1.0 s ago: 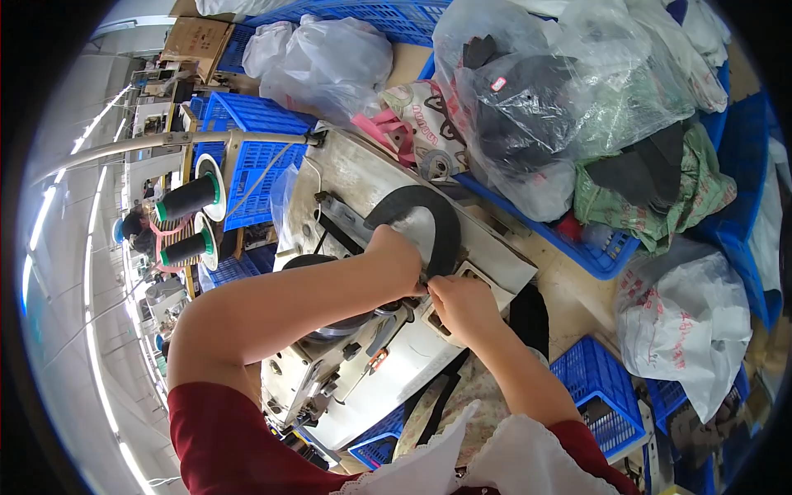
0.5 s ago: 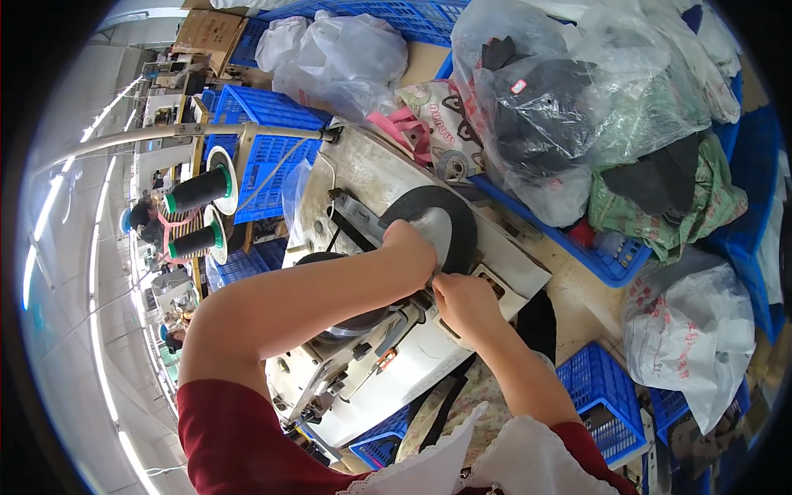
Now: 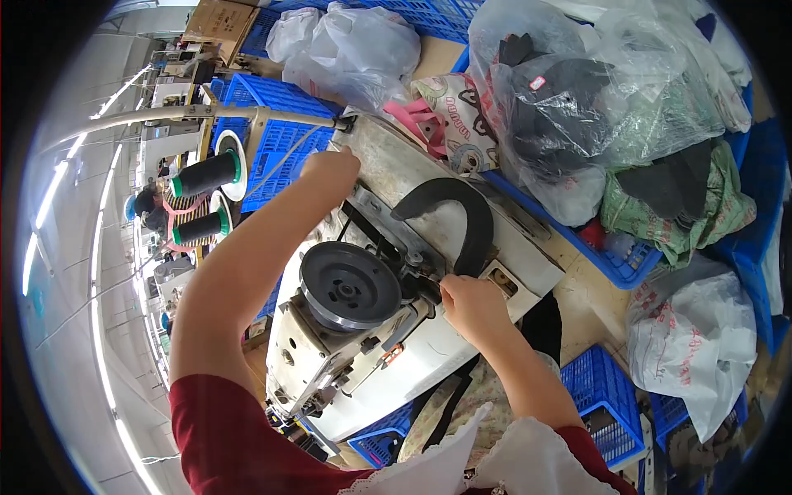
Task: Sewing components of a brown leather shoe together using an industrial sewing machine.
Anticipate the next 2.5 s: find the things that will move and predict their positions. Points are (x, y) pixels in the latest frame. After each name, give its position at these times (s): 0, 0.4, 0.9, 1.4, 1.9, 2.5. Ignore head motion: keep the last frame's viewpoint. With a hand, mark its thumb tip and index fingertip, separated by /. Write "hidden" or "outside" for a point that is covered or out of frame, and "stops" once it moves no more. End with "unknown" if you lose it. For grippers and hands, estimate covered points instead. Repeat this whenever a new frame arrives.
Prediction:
thin black sewing thread: (398, 233) (397, 238) (391, 226) (392, 220) (389, 216) (398, 217)
left hand: (340, 185)/(343, 182) (338, 194)/(336, 191) (329, 170)/(328, 169) (325, 163)/(326, 160) (328, 158)/(329, 153) (341, 170)/(339, 168)

